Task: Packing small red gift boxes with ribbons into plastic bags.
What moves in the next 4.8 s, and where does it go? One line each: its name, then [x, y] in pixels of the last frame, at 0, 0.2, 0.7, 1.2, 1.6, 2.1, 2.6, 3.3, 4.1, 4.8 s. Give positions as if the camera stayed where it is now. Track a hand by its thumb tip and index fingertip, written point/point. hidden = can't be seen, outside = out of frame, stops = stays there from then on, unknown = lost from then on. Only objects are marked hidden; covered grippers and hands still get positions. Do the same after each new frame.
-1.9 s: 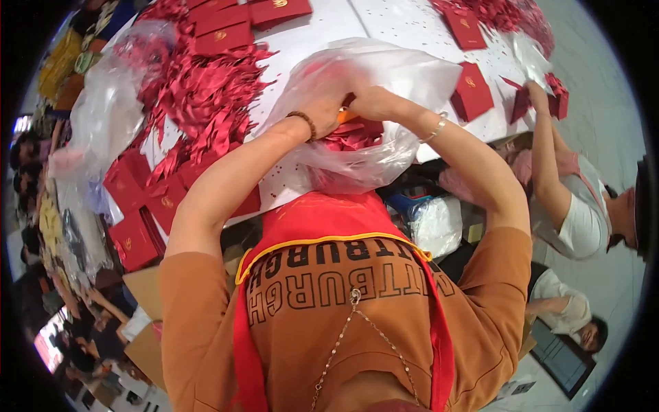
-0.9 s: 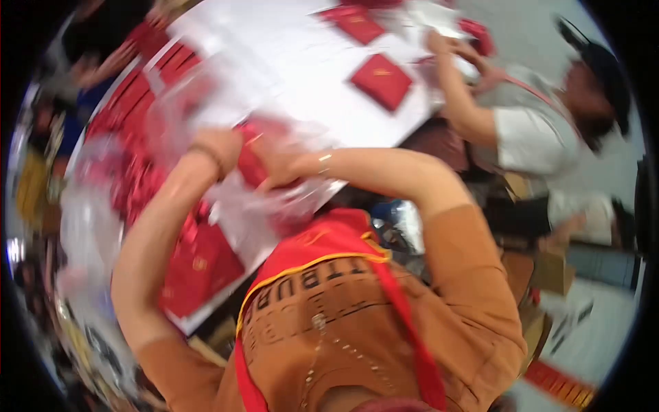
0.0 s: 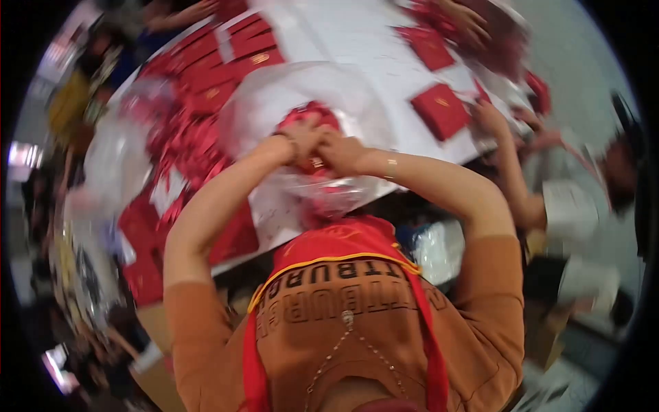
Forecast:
clear plastic bag: [309, 134] [351, 119] [315, 164] [345, 151] [352, 134] [343, 131] [337, 149] [337, 149] [337, 149] [301, 161]
stack of red gift bags: [312, 149] [322, 145] [314, 159] [334, 155] [333, 162] [322, 153] stops
stack of red gift bags: [232, 232] [232, 232] [232, 232] [232, 232] [232, 232] [228, 217] [222, 234] [219, 233] [228, 227] [238, 205]
left hand: [298, 175]/[323, 128] [349, 206]/[340, 181] [234, 243]/[222, 213] [171, 224]/[165, 196] [209, 254]/[213, 258] [229, 228]/[225, 227] [240, 244]/[216, 246] [250, 238]/[221, 236] [252, 250]/[221, 230] [247, 219]/[227, 205]
right hand: [327, 177]/[313, 146] [339, 168]/[326, 136] [340, 179]/[335, 149] [344, 182]/[330, 140] [339, 179]/[334, 138] [292, 147]/[300, 137] [228, 147]/[192, 122] [271, 211]/[216, 182] [259, 194]/[233, 171] [288, 243]/[269, 205]

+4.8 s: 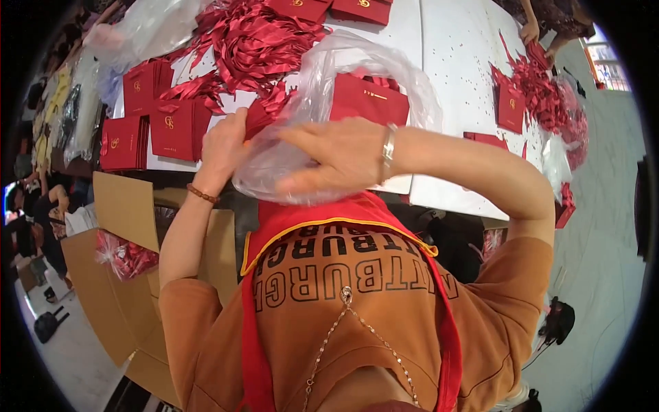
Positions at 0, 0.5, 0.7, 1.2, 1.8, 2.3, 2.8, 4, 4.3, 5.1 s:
clear plastic bag: [340, 113] [328, 125] [287, 178] [327, 149] [365, 111] [373, 113] [363, 108] [381, 105] [364, 147] [384, 141]
stack of red gift bags: [257, 118] [190, 39] [424, 123] [402, 147] [386, 130] [387, 126] [381, 133] [370, 130] [371, 134] [365, 127]
left hand: [253, 136]/[241, 112] [116, 45]/[128, 9] [297, 48]/[333, 12] [342, 117]/[357, 113] [344, 109]/[352, 104] [347, 103]/[355, 103] [356, 105]/[360, 103] [344, 108]/[334, 77] [361, 107]/[355, 77] [362, 106]/[360, 83]
right hand: [289, 186]/[288, 136] [397, 135]/[407, 102] [403, 137]/[411, 107] [423, 145]/[435, 87] [448, 162]/[483, 83] [449, 158]/[493, 115] [404, 137]/[394, 126] [377, 197]/[376, 174] [388, 254]/[385, 248] [428, 101]/[407, 88]

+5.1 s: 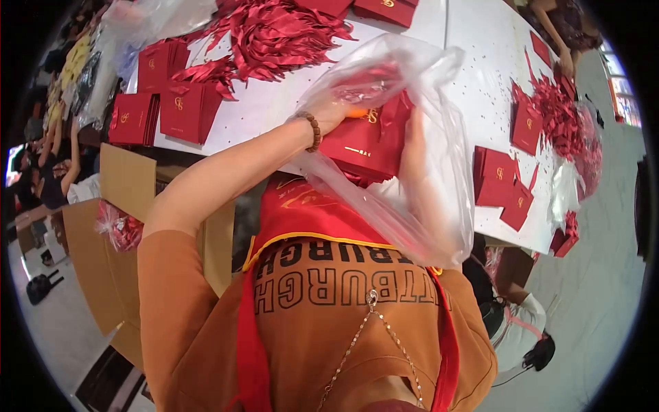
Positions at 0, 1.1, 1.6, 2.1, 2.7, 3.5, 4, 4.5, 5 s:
clear plastic bag: [391, 144] [389, 132] [382, 131] [380, 130] [385, 119] [389, 119] [398, 119] [398, 122] [390, 121]
stack of red gift bags: [366, 129] [366, 129] [362, 133] [356, 136] [379, 127] [383, 124] [392, 122] [391, 124] [381, 125]
stack of red gift bags: [188, 110] [188, 110] [188, 110] [188, 110] [188, 110] [188, 110] [193, 109] [203, 111] [205, 115]
left hand: [368, 107]/[369, 83] [365, 104]/[366, 89] [377, 103]/[359, 72] [381, 99]/[403, 87] [359, 118]/[371, 104] [171, 93]/[156, 95] [189, 91]/[189, 90] [202, 100]/[204, 95] [217, 113]/[198, 95]
right hand: [437, 109]/[418, 93] [434, 134]/[431, 114] [400, 100]/[410, 83] [395, 101]/[401, 85] [400, 92]/[404, 67] [408, 100]/[413, 81] [412, 104]/[409, 93] [412, 103]/[406, 94] [407, 102]/[406, 94]

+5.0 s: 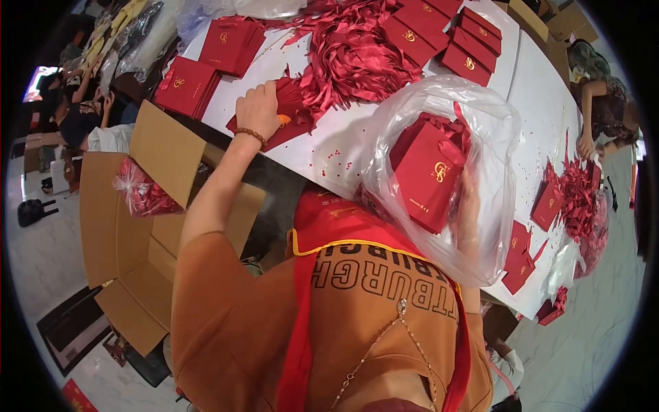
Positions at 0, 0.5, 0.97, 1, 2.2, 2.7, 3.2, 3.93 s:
clear plastic bag: [441, 175] [420, 162] [501, 229] [501, 229] [501, 229] [451, 118] [444, 142] [453, 181]
stack of red gift bags: [429, 173] [411, 173] [465, 200] [465, 200] [465, 200] hidden hidden hidden
stack of red gift bags: [276, 115] [281, 92] [495, 69] [489, 68] [528, 131] [434, 217] [443, 177] [447, 160]
left hand: [284, 113]/[270, 90] [262, 85]/[246, 51] [480, 51]/[550, 39] [475, 41]/[541, 27] outside [416, 149]/[432, 135] [421, 139]/[426, 137] [436, 126]/[435, 132]

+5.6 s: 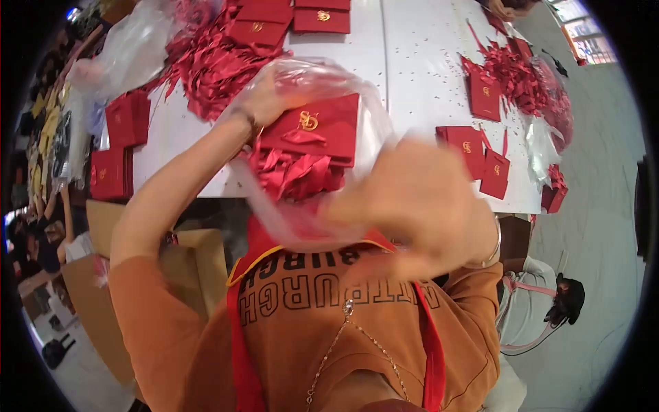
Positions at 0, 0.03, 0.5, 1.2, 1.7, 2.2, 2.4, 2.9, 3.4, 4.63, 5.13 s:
clear plastic bag: [314, 149] [314, 147] [333, 126] [304, 131] [306, 140] stops
stack of red gift bags: [312, 129] [311, 129] [314, 120] [314, 116] [318, 117] [314, 126] [299, 124] [306, 127] [302, 119] [310, 124] [295, 145]
stack of red gift bags: [110, 173] [110, 173] [110, 173] [110, 173] [110, 173] [110, 173] [110, 173] [111, 175] [92, 182] [124, 147] [258, 220]
left hand: [309, 93]/[307, 67] [305, 92]/[302, 67] [305, 102]/[303, 72] [319, 107]/[292, 75] [317, 106]/[310, 90] [124, 150]/[111, 163] [132, 147]/[120, 151] [104, 161]/[98, 188] [94, 188]/[90, 210] [110, 151]/[103, 121] [244, 155]/[283, 131]
right hand: [356, 234]/[353, 190] [362, 220]/[370, 163] [406, 52]/[377, 23] [320, 149]/[325, 128] [323, 170]/[308, 120] [334, 171]/[313, 126] [321, 175]/[309, 125] [332, 179]/[314, 130] [331, 173]/[309, 121] [311, 181]/[306, 122] [314, 185]/[298, 159]

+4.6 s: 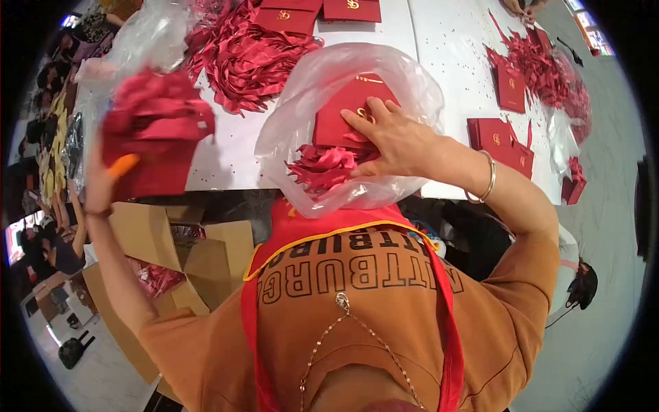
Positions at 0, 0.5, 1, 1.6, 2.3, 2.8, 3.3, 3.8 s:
clear plastic bag: [350, 129] [350, 129] [332, 154] [351, 167] [359, 157] [360, 153] [359, 153] [357, 143]
stack of red gift bags: [355, 115] [342, 137] [328, 159] hidden hidden hidden hidden hidden
stack of red gift bags: [152, 149] [349, 229] [362, 89] [379, 105] [386, 111] [386, 105] stops
left hand: [134, 155]/[120, 124] [306, 152]/[335, 124] [293, 69]/[306, 65] [313, 91]/[307, 69] [318, 103]/[303, 71] [312, 98]/[300, 68] [307, 93]/[299, 67] [320, 99]/[302, 62]
right hand: [360, 173]/[350, 114] [365, 177]/[346, 151] [346, 175]/[337, 129] [390, 166]/[383, 121] [421, 97]/[411, 95] [399, 119]/[396, 87] [395, 106]/[393, 102] [400, 30]/[396, 27]

